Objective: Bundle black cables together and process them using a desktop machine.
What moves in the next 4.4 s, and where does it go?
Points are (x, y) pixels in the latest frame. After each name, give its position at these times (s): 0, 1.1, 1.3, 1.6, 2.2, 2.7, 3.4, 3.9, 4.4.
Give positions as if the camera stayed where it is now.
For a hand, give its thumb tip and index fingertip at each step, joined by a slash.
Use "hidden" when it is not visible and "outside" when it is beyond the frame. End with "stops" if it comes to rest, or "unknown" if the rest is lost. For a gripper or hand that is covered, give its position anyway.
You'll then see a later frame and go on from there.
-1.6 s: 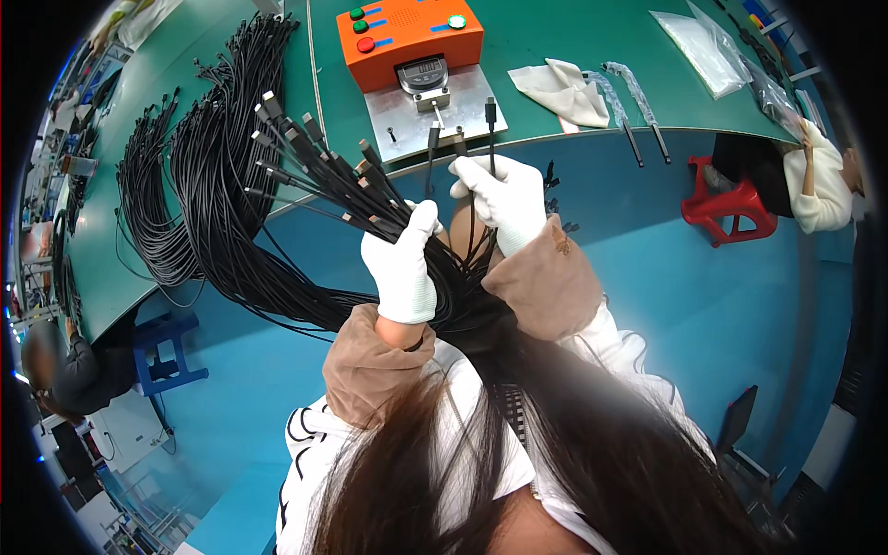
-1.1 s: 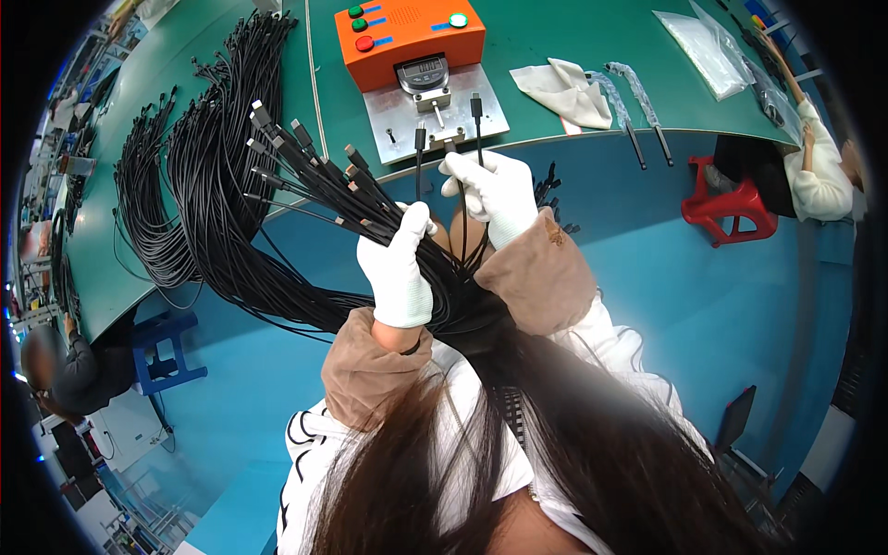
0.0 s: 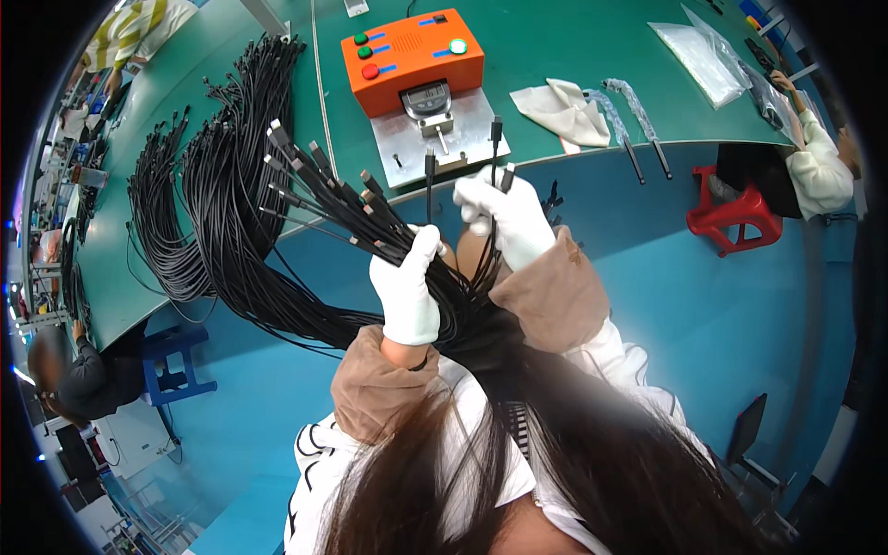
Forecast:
large bundle of black cables: (372, 226) (379, 219) (381, 218) (384, 217) (380, 222) (390, 221) (398, 218) stops
left hand: (426, 235)/(422, 240) (430, 233)/(434, 240) (430, 235)/(434, 246) (434, 235)/(441, 246) (436, 238)/(437, 240) (452, 239)/(445, 237) (442, 240)/(441, 235) (444, 237)/(437, 232) (451, 237)/(446, 237)

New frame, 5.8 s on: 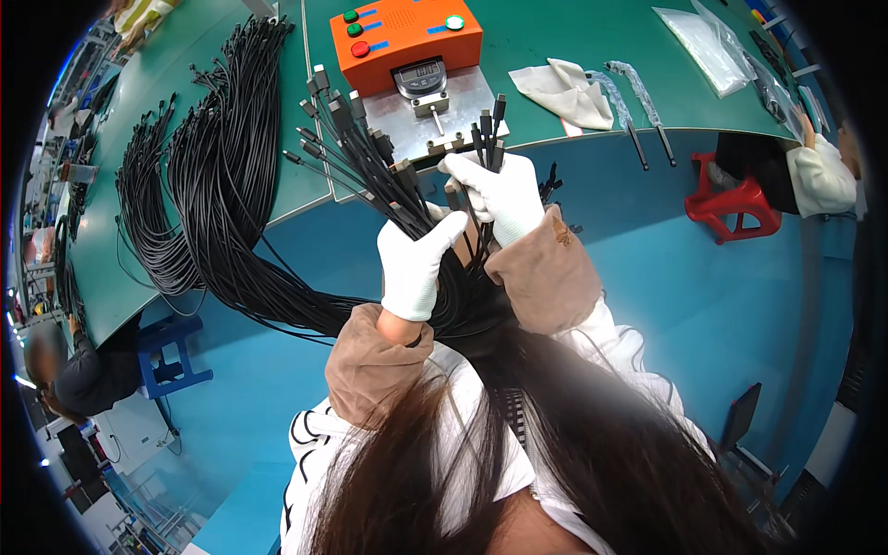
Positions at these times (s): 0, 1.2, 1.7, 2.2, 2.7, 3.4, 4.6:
large bundle of black cables: (393, 197) (384, 194) (380, 184) (366, 184) (362, 184) (371, 194) (368, 188)
left hand: (460, 218)/(447, 218) (447, 211)/(435, 209) (418, 193)/(420, 197) (408, 191)/(416, 196) (399, 187)/(412, 198) (422, 199)/(425, 201) (401, 191)/(409, 197)
right hand: (454, 162)/(453, 172) (452, 166)/(452, 173) (454, 171)/(448, 173) (452, 159)/(447, 161) stops

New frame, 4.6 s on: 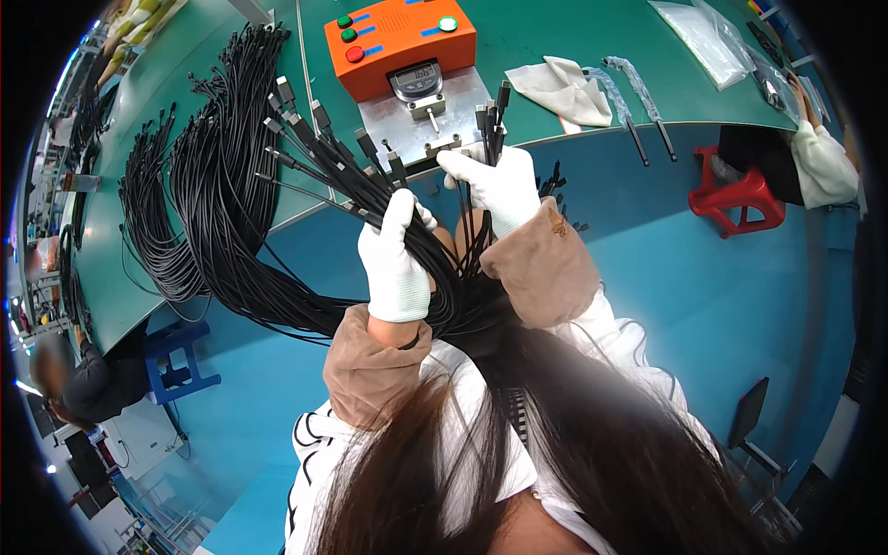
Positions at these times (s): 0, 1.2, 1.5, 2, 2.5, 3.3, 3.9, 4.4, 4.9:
large bundle of black cables: (368, 193) (381, 196) (380, 192) (375, 193) (379, 194) (376, 196) (397, 192) (383, 196) (371, 196)
left hand: (401, 196)/(409, 201) (431, 204)/(427, 201) (415, 197)/(421, 204) (412, 197)/(416, 202) (421, 202)/(420, 203) (418, 203)/(419, 203) (449, 213)/(447, 212) (421, 205)/(422, 207) (412, 203)/(416, 209)
right hand: (445, 159)/(446, 165) (443, 166)/(442, 171) (447, 162)/(447, 170) (443, 156)/(446, 168) (442, 155)/(445, 161) (440, 153)/(439, 153) (455, 160)/(448, 159) (451, 175)/(455, 181) (444, 167)/(450, 173)

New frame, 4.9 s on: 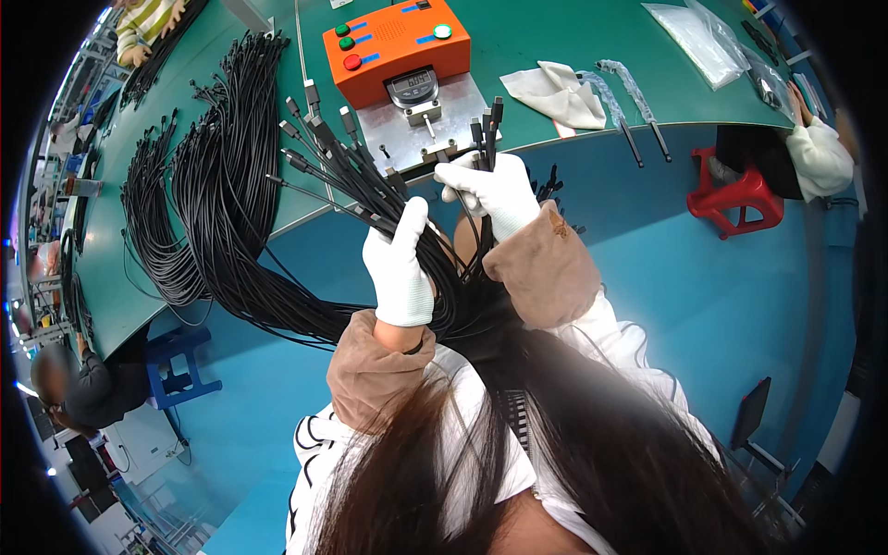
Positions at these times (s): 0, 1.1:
large bundle of black cables: (372, 198) (395, 191)
left hand: (413, 205)/(416, 211) (438, 202)/(436, 197)

